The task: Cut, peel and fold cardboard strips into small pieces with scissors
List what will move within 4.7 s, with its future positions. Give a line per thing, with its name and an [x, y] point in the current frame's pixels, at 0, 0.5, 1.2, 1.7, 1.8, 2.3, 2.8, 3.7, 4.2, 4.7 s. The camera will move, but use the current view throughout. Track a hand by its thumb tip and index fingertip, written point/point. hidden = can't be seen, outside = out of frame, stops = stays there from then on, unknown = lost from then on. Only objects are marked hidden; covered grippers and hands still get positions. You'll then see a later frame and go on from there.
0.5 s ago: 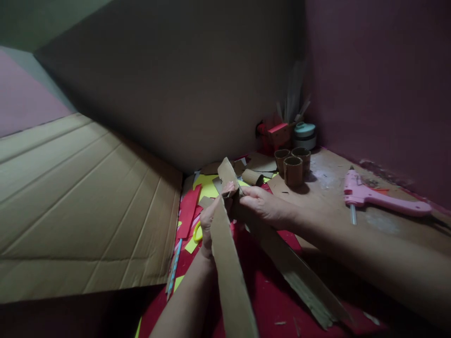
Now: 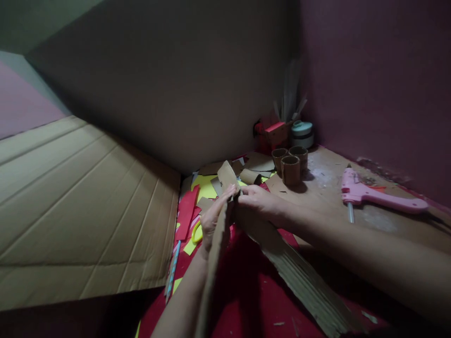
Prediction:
thin brown cardboard liner strip: [215, 263] [205, 260] [238, 268] [252, 271] [252, 271] [242, 271] [239, 268] [216, 260] [203, 256] [243, 272]
left hand: [232, 207]/[235, 192] [228, 201]/[235, 190] [229, 208]/[232, 191] [237, 210]/[245, 194] [236, 211]/[244, 195] [234, 212]/[243, 197] [238, 209]/[241, 192] unknown
right hand: [231, 209]/[227, 205] [238, 211]/[225, 199] [235, 210]/[224, 198] [234, 209]/[227, 201] [235, 210]/[226, 203] [237, 210]/[228, 205] [239, 213]/[226, 205] [241, 214]/[227, 207] stops

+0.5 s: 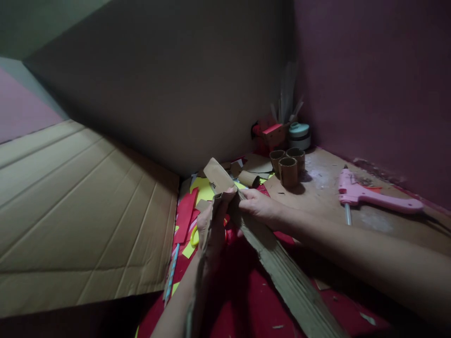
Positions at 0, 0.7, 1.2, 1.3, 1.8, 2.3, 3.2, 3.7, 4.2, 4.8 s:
corrugated cardboard strip: [271, 255] [271, 254] [272, 253] [271, 253] [275, 252] [277, 253] [281, 255] [279, 255] [278, 258] [278, 260]
thin brown cardboard liner strip: [203, 263] [236, 271] [250, 273] [250, 274] [240, 273] [237, 271] [214, 263] [202, 259] [242, 275] [201, 262]
left hand: [226, 204]/[233, 192] [227, 211]/[229, 193] [235, 212]/[243, 196] [234, 213]/[242, 197] [232, 214]/[240, 199] [236, 212]/[239, 194] unknown
right hand: [236, 213]/[223, 202] [233, 213]/[222, 200] [232, 212]/[225, 204] [233, 212]/[224, 206] [235, 213]/[226, 207] [237, 215]/[224, 207] [239, 216]/[225, 209] [239, 218]/[225, 210] [238, 219]/[229, 214] [242, 222]/[224, 217]

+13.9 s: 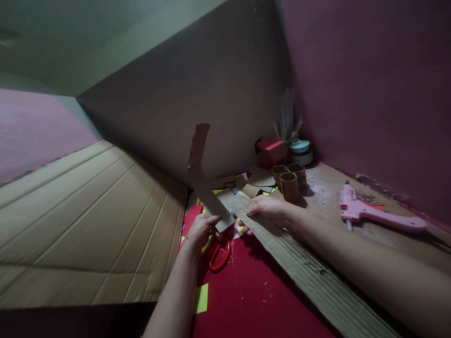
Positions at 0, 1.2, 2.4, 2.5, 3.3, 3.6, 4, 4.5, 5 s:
corrugated cardboard strip: [300, 265] [242, 242] [226, 227] [230, 219] [235, 198] [235, 193] [238, 203] [227, 208] [209, 189]
thin brown cardboard liner strip: [198, 178] [207, 202] stops
left hand: [220, 212]/[222, 210] [210, 204]/[214, 205] [208, 208]/[209, 212] [219, 213]/[220, 215] [258, 253]/[261, 255] outside outside [243, 232]/[242, 240] [239, 227]/[238, 227]
right hand: [247, 218]/[239, 216] [243, 252]/[237, 256] [250, 257]/[248, 256] [251, 253]/[248, 251] [251, 236]/[249, 232] [254, 229]/[247, 225] [254, 228]/[247, 226] [247, 235]/[246, 238] [248, 246]/[249, 254]

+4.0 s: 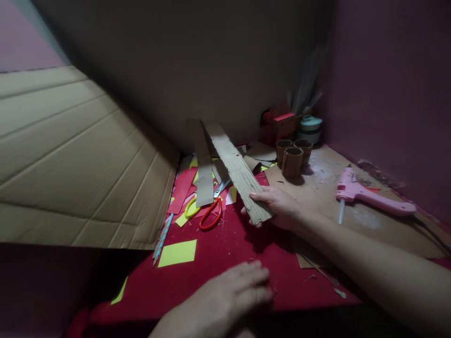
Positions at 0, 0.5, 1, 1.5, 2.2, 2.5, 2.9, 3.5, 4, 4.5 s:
corrugated cardboard strip: [236, 169] [225, 172] [207, 148] [204, 177] [232, 198] [232, 193] [228, 189] [210, 181] [216, 181] [252, 140]
left hand: outside/[281, 309] [240, 195]/[236, 204] [236, 191]/[233, 192] [215, 177]/[213, 184] [235, 193]/[235, 199] [238, 195]/[239, 198] [238, 198]/[237, 200] [225, 190]/[223, 193] [231, 194]/[229, 195] [222, 191]/[233, 194]
right hand: [249, 195]/[241, 193] [242, 200]/[239, 203] [240, 211]/[240, 218] [238, 234]/[241, 237] [237, 211]/[233, 212] [239, 213]/[235, 212] [238, 221]/[233, 215] [240, 238]/[236, 229] [238, 223]/[233, 223] [241, 204]/[237, 207]

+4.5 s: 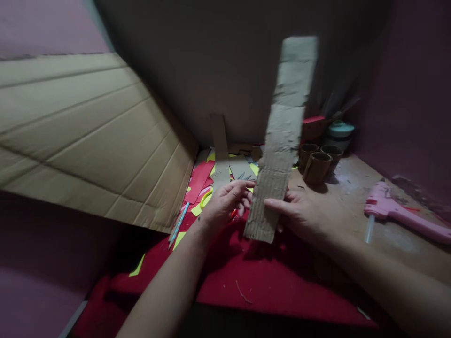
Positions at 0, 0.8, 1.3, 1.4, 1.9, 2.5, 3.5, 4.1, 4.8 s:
corrugated cardboard strip: [283, 139] [317, 189] [315, 226] [316, 226] [320, 251] [318, 260] [313, 262] [309, 265] [305, 267]
thin brown cardboard liner strip: [221, 153] [221, 153] [221, 153] [221, 153] [212, 157] [219, 174] stops
red and yellow handled scissors: [208, 199] [208, 199] [208, 199] [208, 199] [208, 199] [226, 198] [223, 247] [225, 253] [226, 259]
left hand: [247, 186]/[255, 192] [242, 207]/[245, 206] [232, 209]/[234, 208] [220, 201]/[220, 198] [212, 185]/[208, 181] [226, 202]/[222, 195] [236, 255]/[239, 254] [235, 277]/[238, 274] [232, 284]/[234, 275]
right hand: [264, 202]/[258, 205] [250, 249]/[254, 266] [265, 209]/[269, 211] [264, 202]/[268, 205] [262, 212]/[266, 210] [273, 222]/[264, 214] [277, 231]/[262, 220] [266, 228]/[265, 232] [263, 229]/[262, 236]

